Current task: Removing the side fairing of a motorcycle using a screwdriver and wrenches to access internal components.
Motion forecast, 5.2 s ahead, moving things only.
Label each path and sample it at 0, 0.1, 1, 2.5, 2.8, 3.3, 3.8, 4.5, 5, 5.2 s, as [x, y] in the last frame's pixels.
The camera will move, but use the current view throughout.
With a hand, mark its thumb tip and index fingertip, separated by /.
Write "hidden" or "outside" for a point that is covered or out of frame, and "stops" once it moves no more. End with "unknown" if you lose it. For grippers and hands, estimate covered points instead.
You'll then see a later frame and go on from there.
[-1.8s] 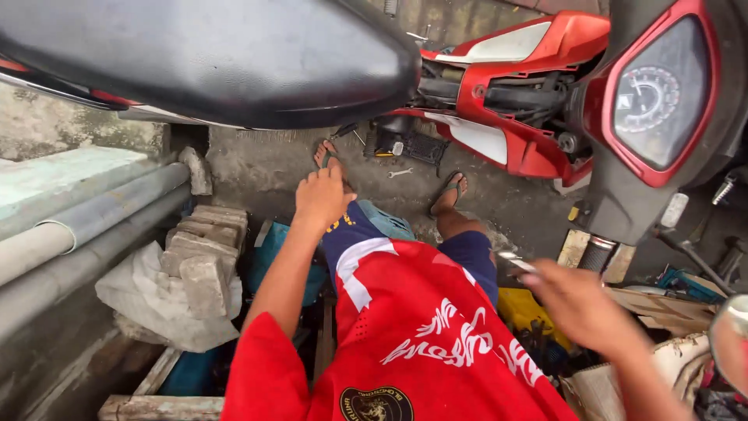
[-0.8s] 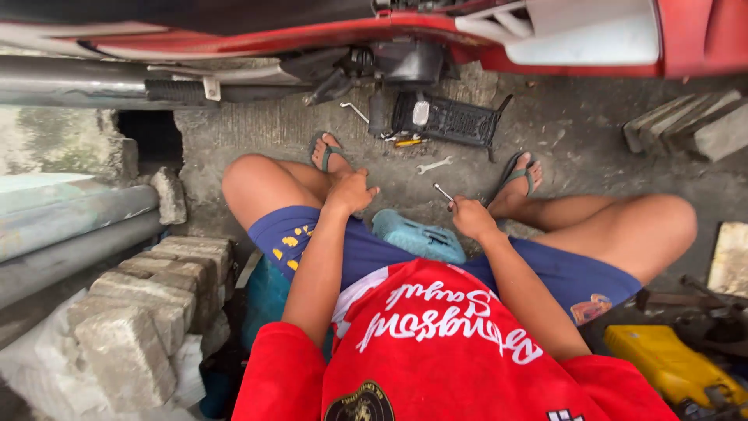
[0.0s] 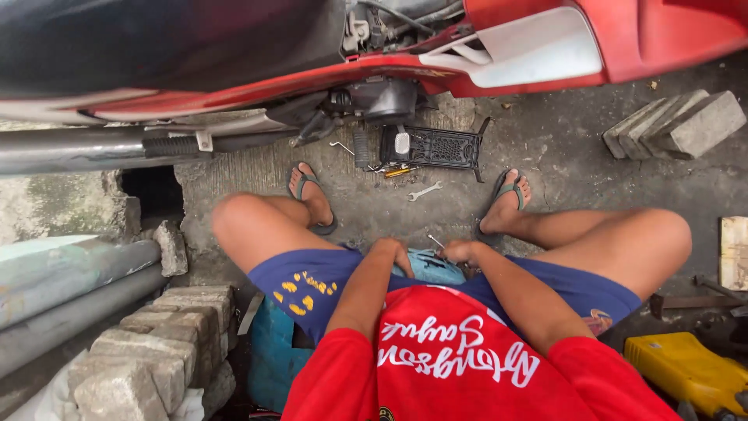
silver combination wrench: [438, 243] [441, 241] [421, 246] [424, 216] [436, 215] [439, 212] [432, 220] [417, 226] [410, 226] [409, 220]
light blue plastic stool: [428, 268] [425, 259] [420, 284] stops
left hand: [414, 284]/[402, 263] [414, 285]/[405, 265] [423, 250]/[422, 243] [399, 205]/[410, 204] [415, 217]/[419, 219] [410, 219]/[415, 209] [410, 215]/[408, 213] [409, 216]/[406, 213] [404, 216]/[404, 212] [395, 205]/[392, 202]
right hand: [437, 255]/[443, 260] [439, 247]/[445, 255] [428, 253]/[426, 250] [447, 214]/[444, 208] [459, 205]/[457, 205] [469, 202]/[465, 203] [450, 211]/[444, 212] [419, 234]/[417, 230] stops

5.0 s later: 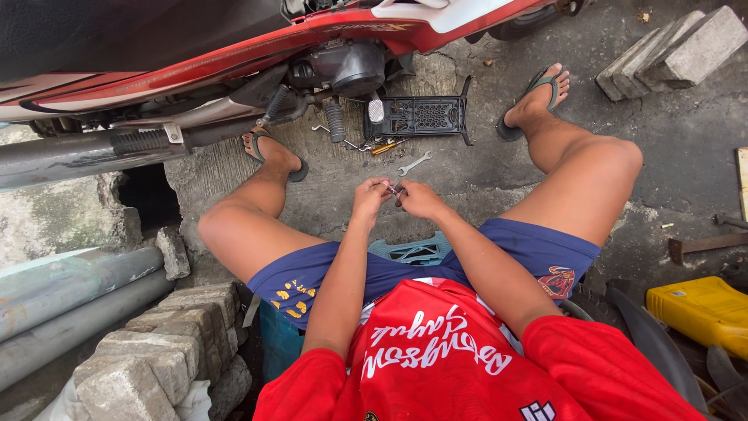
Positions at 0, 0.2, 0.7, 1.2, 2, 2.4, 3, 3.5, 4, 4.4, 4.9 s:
silver combination wrench: [393, 191] [389, 183] [395, 184] [410, 178] [377, 199] [375, 182] [416, 180] [430, 160] [434, 125] stops
left hand: [386, 182]/[387, 179] [375, 172]/[373, 170] [383, 168]/[381, 161] [398, 158]/[405, 153] [374, 180]/[379, 184] [364, 163]/[380, 172] [367, 163]/[367, 160] [370, 161]/[370, 159] stops
right hand: [400, 194]/[397, 193] [398, 194]/[395, 194] [399, 192]/[400, 193] [409, 184]/[405, 184] [386, 209]/[377, 188] [390, 194]/[384, 187] [428, 187]/[426, 187] [448, 168]/[445, 168] [415, 150]/[416, 148] [407, 140]/[406, 139] [424, 142]/[417, 137]

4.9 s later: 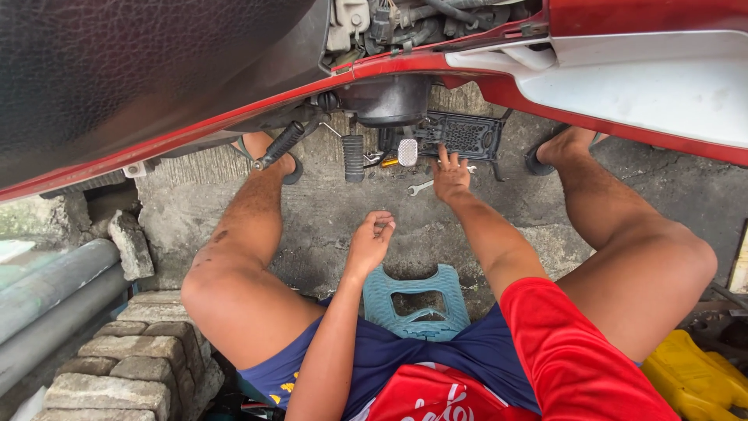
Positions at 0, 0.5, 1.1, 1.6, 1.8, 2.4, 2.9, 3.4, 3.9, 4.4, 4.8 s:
black lattice luggage rack: [452, 137] [480, 137] [477, 153] stops
curved black plastic cover: hidden hidden [428, 106] [425, 134] [429, 134] [438, 147] [432, 204] [475, 319] [507, 393] [482, 384] [499, 239]
left hand: [390, 225]/[389, 217] [392, 228]/[389, 220] [389, 229]/[387, 220] [386, 233]/[383, 224] [385, 234]/[381, 226] [382, 238]/[375, 229] [382, 246]/[375, 234] [435, 380]/[445, 308] outside/[529, 356] outside/[511, 356] [520, 289]/[457, 148]
right hand: [443, 175]/[433, 163] [475, 177]/[475, 165] [407, 124]/[410, 97] [425, 160]/[429, 125] [428, 170]/[432, 137] [437, 203]/[443, 171] [455, 246]/[461, 218] [523, 321]/[506, 315] [588, 371]/[568, 385] [647, 353]/[688, 346] [687, 111]/outside

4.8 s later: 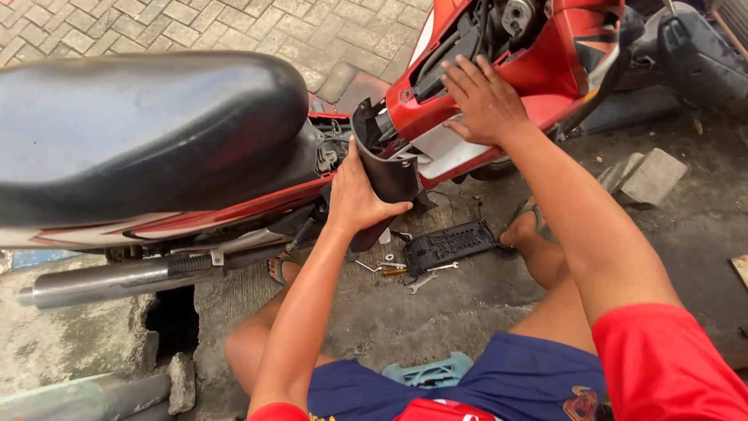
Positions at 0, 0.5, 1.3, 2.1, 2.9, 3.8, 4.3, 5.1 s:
curved black plastic cover: [382, 173] [372, 118] [358, 131] [360, 129] [359, 131] [355, 133] stops
left hand: [411, 206]/[348, 136] [395, 152]/[371, 75] [381, 164]/[367, 101] [386, 160]/[370, 98] [382, 159]/[370, 98] [405, 149]/[385, 87] [398, 142]/[379, 81] [408, 148]/[386, 88]
right hand: [443, 124]/[442, 74] [450, 114]/[447, 74] stops

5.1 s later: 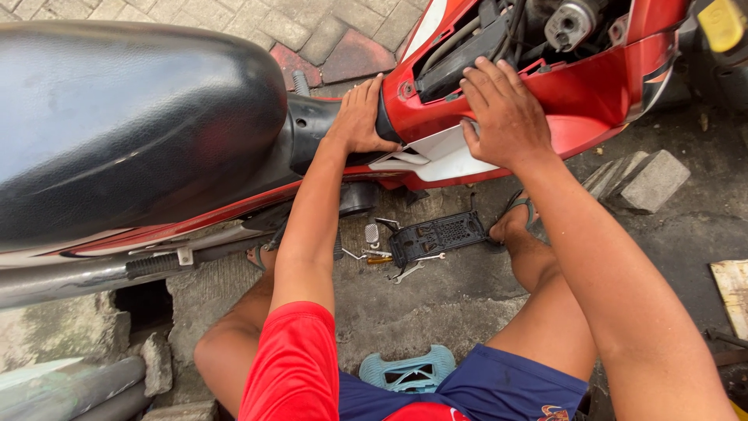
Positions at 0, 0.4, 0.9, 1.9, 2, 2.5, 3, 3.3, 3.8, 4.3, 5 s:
left hand: [402, 149]/[380, 75] [347, 122]/[301, 91] [355, 160]/[318, 111] [396, 153]/[382, 78] [395, 152]/[381, 78] [390, 150]/[380, 74] [398, 153]/[377, 75] [399, 153]/[380, 74] [382, 126]/[352, 90] [351, 148]/[311, 107] [360, 166]/[330, 107]

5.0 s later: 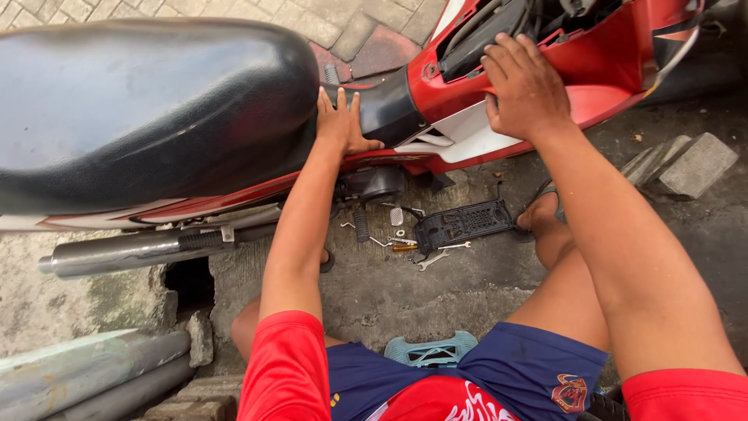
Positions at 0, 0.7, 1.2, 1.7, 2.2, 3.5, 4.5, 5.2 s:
left hand: [384, 146]/[357, 93] [420, 137]/[404, 64] [434, 141]/[399, 70] [435, 127]/[398, 67] [385, 146]/[383, 116] [341, 180]/[330, 148] [343, 161]/[318, 138] [341, 166]/[318, 147]
right hand: [487, 95]/[481, 57] [489, 93]/[482, 57] [487, 94]/[481, 57] [488, 94]/[481, 58] [486, 95]/[479, 56] [486, 91]/[479, 53] [437, 113]/[431, 82] [413, 109]/[420, 104]

